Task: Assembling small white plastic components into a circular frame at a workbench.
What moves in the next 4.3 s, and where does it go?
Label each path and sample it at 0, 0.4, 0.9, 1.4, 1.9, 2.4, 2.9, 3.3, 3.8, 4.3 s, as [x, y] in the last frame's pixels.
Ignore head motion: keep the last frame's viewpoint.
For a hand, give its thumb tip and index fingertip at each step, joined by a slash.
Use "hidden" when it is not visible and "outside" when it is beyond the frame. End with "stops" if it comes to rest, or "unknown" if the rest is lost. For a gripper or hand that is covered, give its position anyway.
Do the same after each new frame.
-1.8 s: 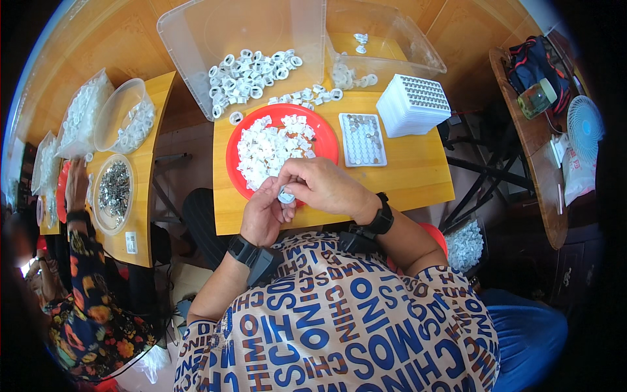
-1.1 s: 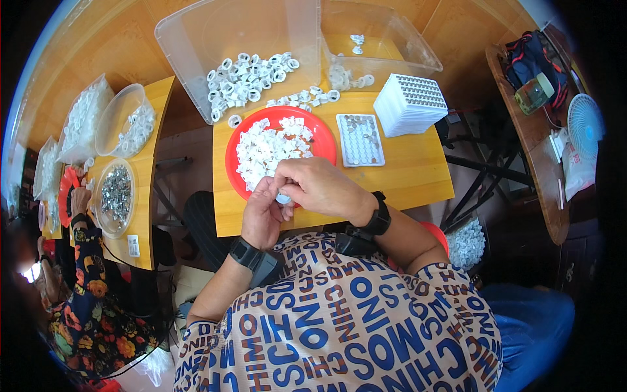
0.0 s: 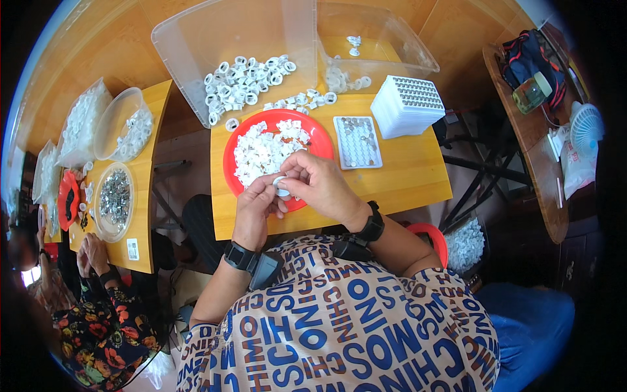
white round plastic housing: [281, 186] [277, 183] [279, 183] [277, 181] [274, 178] [274, 181] [270, 184] [271, 181] [334, 50] hidden
small white plastic cover: [280, 182] [276, 180] [279, 181] [277, 179] [274, 177] [274, 181] [270, 182] [271, 179] [334, 50] hidden
left hand: [270, 184]/[283, 178] [275, 189]/[279, 176] [276, 185]/[281, 178] [273, 184]/[278, 178] [273, 183]/[276, 175] [274, 188]/[274, 175] [268, 189]/[271, 179] [267, 184]/[270, 176] [245, 178]/[250, 166] [253, 185]/[262, 176]
right hand: [284, 182]/[286, 174] [280, 182]/[284, 175] [285, 186]/[289, 178] [284, 185]/[287, 177] [283, 179]/[285, 174] [281, 186]/[282, 177] [274, 185]/[279, 179] [274, 181]/[280, 176] [344, 49]/[343, 50] [339, 58]/[338, 60]

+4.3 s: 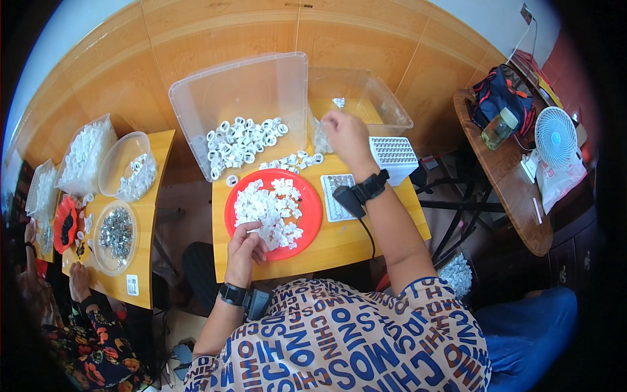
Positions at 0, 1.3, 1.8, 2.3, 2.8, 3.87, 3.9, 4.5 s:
white round plastic housing: [317, 158] [279, 230] [270, 227] [271, 229] [273, 230] [261, 235] [261, 234] [268, 236]
left hand: [252, 234]/[260, 226] [263, 221]/[280, 219] [256, 224]/[267, 220] [257, 226]/[267, 220] [259, 231]/[271, 219] [250, 233]/[261, 229] [250, 233]/[261, 228] [253, 235]/[266, 231]
right hand: [328, 123]/[327, 124] [282, 223]/[277, 221] [281, 219]/[275, 211] [275, 239]/[263, 220] [273, 237]/[276, 221] [334, 187]/[335, 186] [336, 186]/[337, 185] [332, 193]/[333, 193]

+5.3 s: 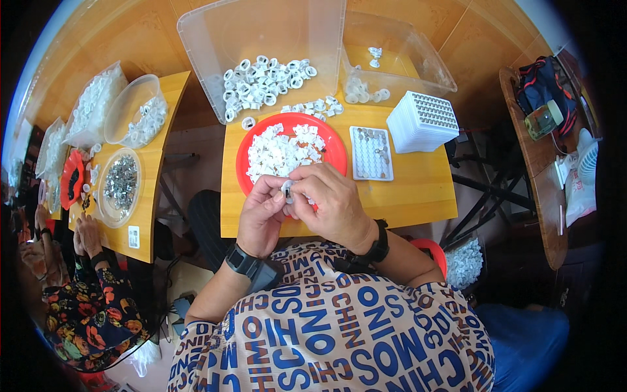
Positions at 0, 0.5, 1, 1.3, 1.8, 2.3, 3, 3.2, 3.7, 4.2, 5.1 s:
silver button cell battery: hidden hidden hidden hidden hidden [342, 161] [298, 191] [298, 192] [297, 195] stops
left hand: [276, 192]/[285, 185] [283, 195]/[291, 189] [272, 188]/[284, 185] [270, 190]/[284, 186] [268, 192]/[281, 188] [272, 190]/[286, 185] [284, 190]/[292, 186] [288, 191]/[294, 187] [289, 193]/[295, 191] [289, 195]/[298, 189] [284, 192]/[295, 189]
right hand: [297, 192]/[302, 189] [298, 192]/[305, 189] [348, 165]/[351, 157] [380, 153]/[380, 150] [380, 149]/[380, 150] [348, 160]/[351, 158] [310, 190]/[312, 187] [312, 192]/[316, 193] [309, 197]/[313, 197] [303, 192]/[307, 194] [302, 195]/[305, 199]

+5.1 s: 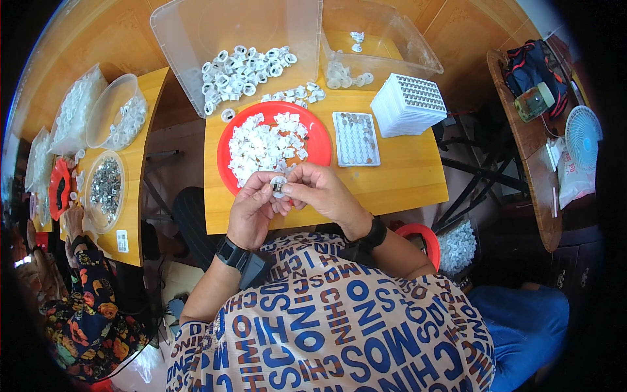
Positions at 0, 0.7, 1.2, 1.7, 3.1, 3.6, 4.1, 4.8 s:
white round plastic housing: [278, 186] [279, 188] [278, 192] [255, 183] [266, 177] [256, 175] [234, 177] [260, 186]
silver button cell battery: [278, 187] [278, 189] [278, 192] [255, 184] hidden hidden [234, 178] [260, 187]
left hand: [266, 184]/[278, 180] [268, 185]/[278, 182] [268, 188]/[277, 186] [241, 179]/[255, 176] [253, 170]/[262, 171] [245, 169]/[254, 168] [217, 176]/[232, 171] [244, 181]/[259, 179]
right hand: [286, 185]/[289, 189] [281, 187]/[286, 190] [279, 192]/[286, 194] [297, 154]/[298, 154] [267, 171]/[264, 168] [261, 172]/[258, 165] [312, 173]/[312, 167] [294, 166]/[292, 164]

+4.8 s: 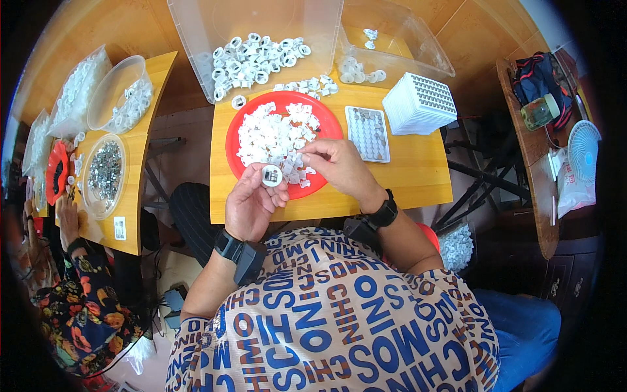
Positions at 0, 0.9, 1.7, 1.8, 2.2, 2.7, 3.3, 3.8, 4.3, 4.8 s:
white round plastic housing: [271, 175] [272, 185] [276, 180] [276, 180] [279, 181] [281, 182] [287, 176] [281, 175] stops
small white plastic cover: [299, 159] [287, 178] [284, 170] [282, 176] [280, 180] [281, 181] [287, 174] [281, 172] stops
left hand: [255, 169]/[270, 168] [253, 176]/[272, 179] [259, 174]/[275, 172] [260, 173]/[275, 170] [264, 174]/[278, 172] [268, 174]/[281, 173] [275, 174]/[285, 170] [278, 176]/[281, 172] stops
right hand: [306, 158]/[304, 155] [291, 182]/[282, 172] [292, 168]/[291, 168] [290, 174]/[290, 172] [289, 178]/[293, 176] [292, 182]/[296, 182] [293, 176]/[294, 167] [289, 180]/[293, 173] stops

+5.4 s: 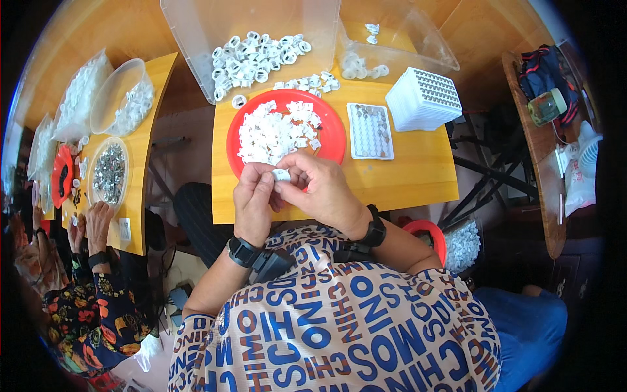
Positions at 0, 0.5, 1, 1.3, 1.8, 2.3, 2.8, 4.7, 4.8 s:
white round plastic housing: [281, 175] [282, 176] [280, 178] [358, 58] hidden hidden hidden hidden hidden
white round plastic housing: hidden hidden hidden hidden hidden hidden [280, 156] [261, 176] [262, 176]
small white plastic cover: [281, 174] [282, 175] [280, 178] [358, 58] hidden hidden hidden hidden hidden
left hand: [267, 174]/[276, 173] [278, 184]/[281, 171] [276, 187]/[280, 170] [266, 178]/[267, 156] [262, 180]/[271, 165] [268, 181]/[276, 168] [266, 155]/[288, 150] [246, 175]/[260, 168] [248, 176]/[261, 169]
right hand: [284, 183]/[283, 169] [288, 171]/[288, 167] [286, 170]/[294, 169] [373, 53]/[373, 58] [362, 34]/[361, 37] [329, 91]/[325, 85] [289, 165]/[278, 147] [387, 133]/[389, 132] [385, 139]/[386, 140]

